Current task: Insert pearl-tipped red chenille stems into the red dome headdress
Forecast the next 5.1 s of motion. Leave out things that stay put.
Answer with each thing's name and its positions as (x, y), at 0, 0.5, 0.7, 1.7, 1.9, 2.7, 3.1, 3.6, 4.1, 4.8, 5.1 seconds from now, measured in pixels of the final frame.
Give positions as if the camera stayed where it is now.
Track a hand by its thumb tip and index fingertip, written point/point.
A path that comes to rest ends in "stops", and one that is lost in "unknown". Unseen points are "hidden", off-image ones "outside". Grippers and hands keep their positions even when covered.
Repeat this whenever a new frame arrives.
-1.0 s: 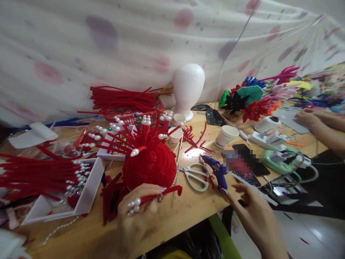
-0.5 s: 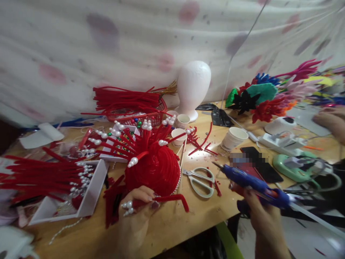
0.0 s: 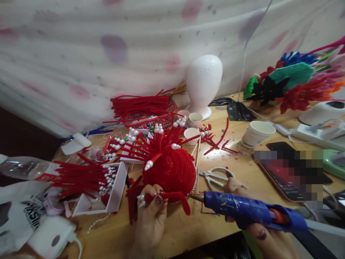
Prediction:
pearl-tipped red chenille stem bunch: (163, 196) (164, 195) (165, 197) (162, 192) (162, 192) (159, 229) (216, 245) (251, 170) (207, 139) (185, 138) (185, 136)
blue hot glue gun: (251, 212) (255, 219) (251, 213) (255, 226) (254, 225) (250, 170) stops
left hand: (162, 198)/(153, 198) (163, 195)/(155, 195) (163, 198)/(155, 196) (159, 194)/(154, 194) (160, 196)/(154, 195) (169, 204)/(172, 213) outside/(224, 241) (211, 151)/(222, 137) (189, 131)/(190, 135) (178, 134)/(184, 136) (178, 135)/(184, 136)
right hand: (252, 223)/(233, 222) (258, 237)/(238, 227) (256, 226)/(238, 226) (260, 247)/(244, 234) (261, 250)/(235, 229) (259, 195)/(273, 202) (225, 214)/(214, 207) (228, 170)/(227, 171) (196, 147)/(190, 145) (182, 145)/(175, 148) (181, 144)/(175, 146)

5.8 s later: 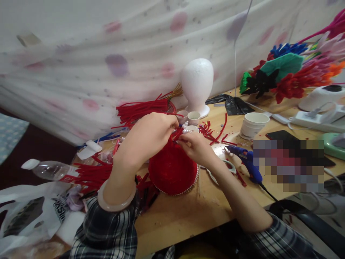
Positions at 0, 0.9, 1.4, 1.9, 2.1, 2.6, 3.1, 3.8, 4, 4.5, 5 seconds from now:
pearl-tipped red chenille stem bunch: (179, 134) (182, 134) (182, 140) (180, 137) (180, 132) (174, 129) (174, 130) (173, 132) (172, 132) (174, 130) (175, 131)
left hand: (174, 128)/(179, 130) (169, 206)/(182, 201) (149, 218)/(145, 206) (146, 217)/(145, 211) (152, 209)/(154, 200) (177, 165)/(178, 155) (175, 165)/(177, 154) (176, 166)/(176, 156) (180, 167)/(176, 156) (183, 170)/(177, 156) (183, 170)/(177, 156)

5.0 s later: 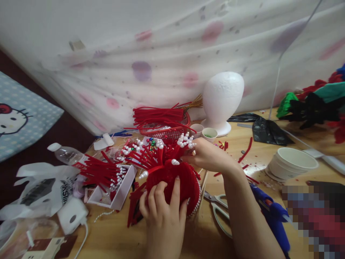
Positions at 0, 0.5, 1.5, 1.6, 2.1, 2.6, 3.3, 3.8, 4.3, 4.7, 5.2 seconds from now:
right hand: (184, 157)/(178, 162) (184, 159)/(179, 161) (183, 159)/(175, 161) (183, 160)/(175, 161) (181, 159)/(175, 164) (176, 160)/(171, 159) (181, 159)/(176, 160) (180, 159)/(174, 161) (177, 159)/(176, 162) (179, 158)/(175, 161) (180, 161)/(173, 164)

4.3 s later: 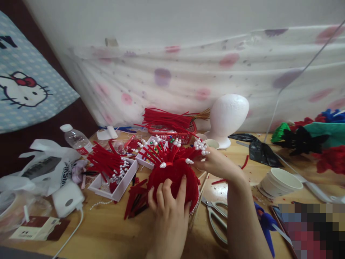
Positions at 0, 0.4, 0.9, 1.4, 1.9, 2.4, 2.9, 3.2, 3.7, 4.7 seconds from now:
right hand: (188, 160)/(186, 162) (189, 159)/(185, 161) (190, 162)/(183, 163) (188, 161)/(182, 162) (189, 162)/(178, 156) (189, 162)/(179, 159) stops

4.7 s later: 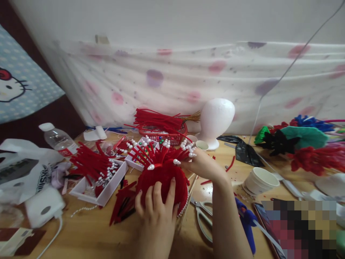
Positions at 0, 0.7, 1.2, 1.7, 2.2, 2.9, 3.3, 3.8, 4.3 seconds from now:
right hand: (178, 163)/(168, 160) (177, 163)/(168, 161) (173, 164)/(175, 169) (173, 163)/(179, 171) (175, 163)/(178, 169) (173, 163)/(181, 172) (173, 163)/(181, 171) (174, 164)/(172, 166) (174, 163)/(168, 164)

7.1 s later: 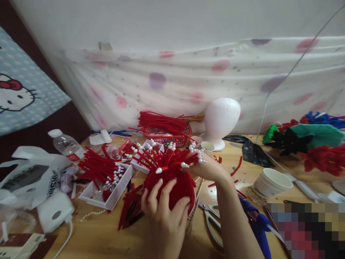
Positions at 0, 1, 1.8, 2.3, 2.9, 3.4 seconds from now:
pearl-tipped red chenille stem bunch: (192, 158) (194, 156) (190, 154) (199, 157) (196, 155) (191, 155)
left hand: (187, 199)/(189, 200) (184, 198)/(183, 179) (185, 161)/(193, 135) (203, 165)/(204, 147) (187, 156)/(188, 159) (184, 155)/(187, 153)
right hand: (181, 165)/(174, 165) (189, 164)/(186, 163) (191, 160)/(188, 158) (199, 163)/(197, 156) (198, 157)/(192, 150) (193, 154)/(190, 150)

